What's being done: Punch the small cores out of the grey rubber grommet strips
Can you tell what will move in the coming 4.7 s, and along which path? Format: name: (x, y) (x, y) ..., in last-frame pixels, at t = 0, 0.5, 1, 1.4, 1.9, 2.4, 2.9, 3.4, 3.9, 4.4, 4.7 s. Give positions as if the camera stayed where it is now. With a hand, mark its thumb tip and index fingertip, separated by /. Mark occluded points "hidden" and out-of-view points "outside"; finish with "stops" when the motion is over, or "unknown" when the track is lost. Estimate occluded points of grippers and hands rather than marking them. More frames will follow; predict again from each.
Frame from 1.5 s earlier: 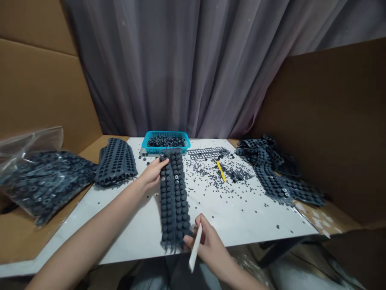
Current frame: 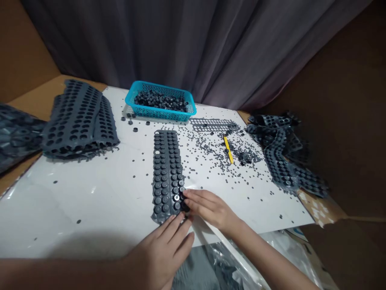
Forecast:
thin white stick tool: (224, 242) (228, 213) (227, 224) (224, 210) (223, 196) (222, 200) (222, 190) (214, 199) (215, 176) stops
left hand: (175, 264)/(195, 237) (166, 264)/(195, 237) (164, 269)/(195, 238) (162, 268)/(195, 238) (162, 268)/(194, 237) (172, 263)/(195, 236) (163, 266)/(194, 237) (176, 249)/(192, 234) (188, 240)/(191, 233) stops
right hand: (193, 210)/(183, 201) (194, 209)/(185, 200) (200, 192)/(193, 181) (191, 201)/(184, 193) (198, 181)/(190, 173) (190, 193)/(183, 188) (194, 181)/(185, 176) (186, 181)/(179, 175) (188, 178)/(181, 173) (190, 176)/(181, 170) (189, 179)/(181, 174)

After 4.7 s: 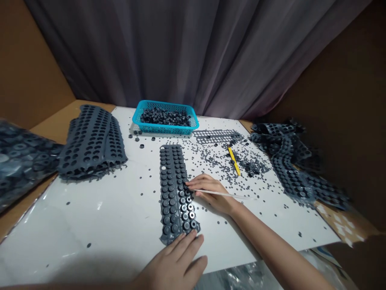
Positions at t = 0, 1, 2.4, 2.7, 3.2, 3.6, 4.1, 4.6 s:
thin white stick tool: (220, 193) (219, 198) (209, 177) (209, 178) (212, 185) (216, 163) (208, 175) (211, 184)
right hand: (197, 195)/(189, 190) (190, 186)/(185, 180) (189, 176)/(183, 171) (190, 178)/(183, 172) (190, 173)/(183, 167) (197, 157)/(192, 157) (191, 176)/(191, 177) (193, 169)/(189, 172)

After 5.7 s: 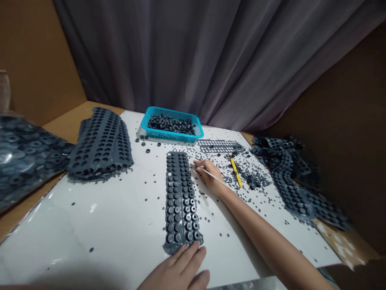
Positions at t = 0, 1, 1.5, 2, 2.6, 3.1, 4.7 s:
thin white stick tool: (214, 177) (210, 172) (210, 172) (208, 165) (211, 165) (208, 162) (213, 163)
right hand: (198, 168)/(196, 169) (193, 169)/(192, 170) (193, 169)/(192, 170) (194, 162)/(193, 163) (193, 157)/(192, 157) (193, 158)/(192, 159) (194, 155)/(193, 157)

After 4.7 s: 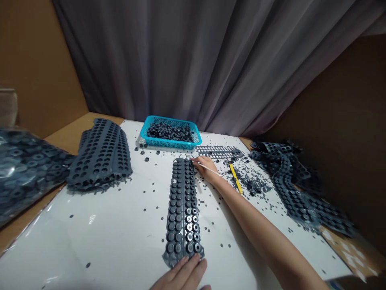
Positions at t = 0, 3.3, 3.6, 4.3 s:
thin white stick tool: (212, 170) (208, 170) (208, 170) (222, 159)
right hand: (193, 163)/(192, 164) (194, 167)/(193, 170) (193, 168)/(191, 170) (209, 156)/(208, 159)

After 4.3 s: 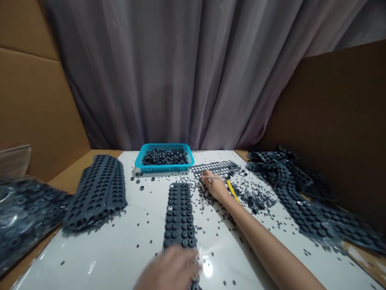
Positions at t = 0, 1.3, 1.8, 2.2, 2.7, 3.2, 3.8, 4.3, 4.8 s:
grey rubber grommet strip: (180, 224) (181, 230) stops
thin white stick tool: (215, 177) (212, 176) (208, 181) (208, 181) (209, 181) (209, 194) (210, 206) stops
right hand: (202, 176)/(202, 179) (195, 174)/(197, 178) (190, 181)/(190, 183) (189, 181)/(190, 183) (191, 179)/(191, 182) (189, 194)/(189, 196) (188, 196)/(188, 198) (189, 197)/(189, 198) (189, 192)/(187, 194)

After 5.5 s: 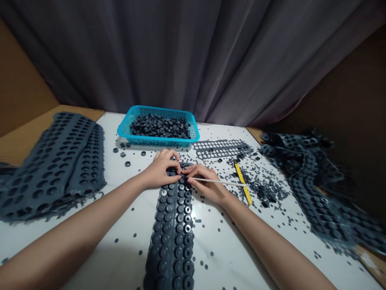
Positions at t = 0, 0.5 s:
thin white stick tool: (216, 181) (215, 196)

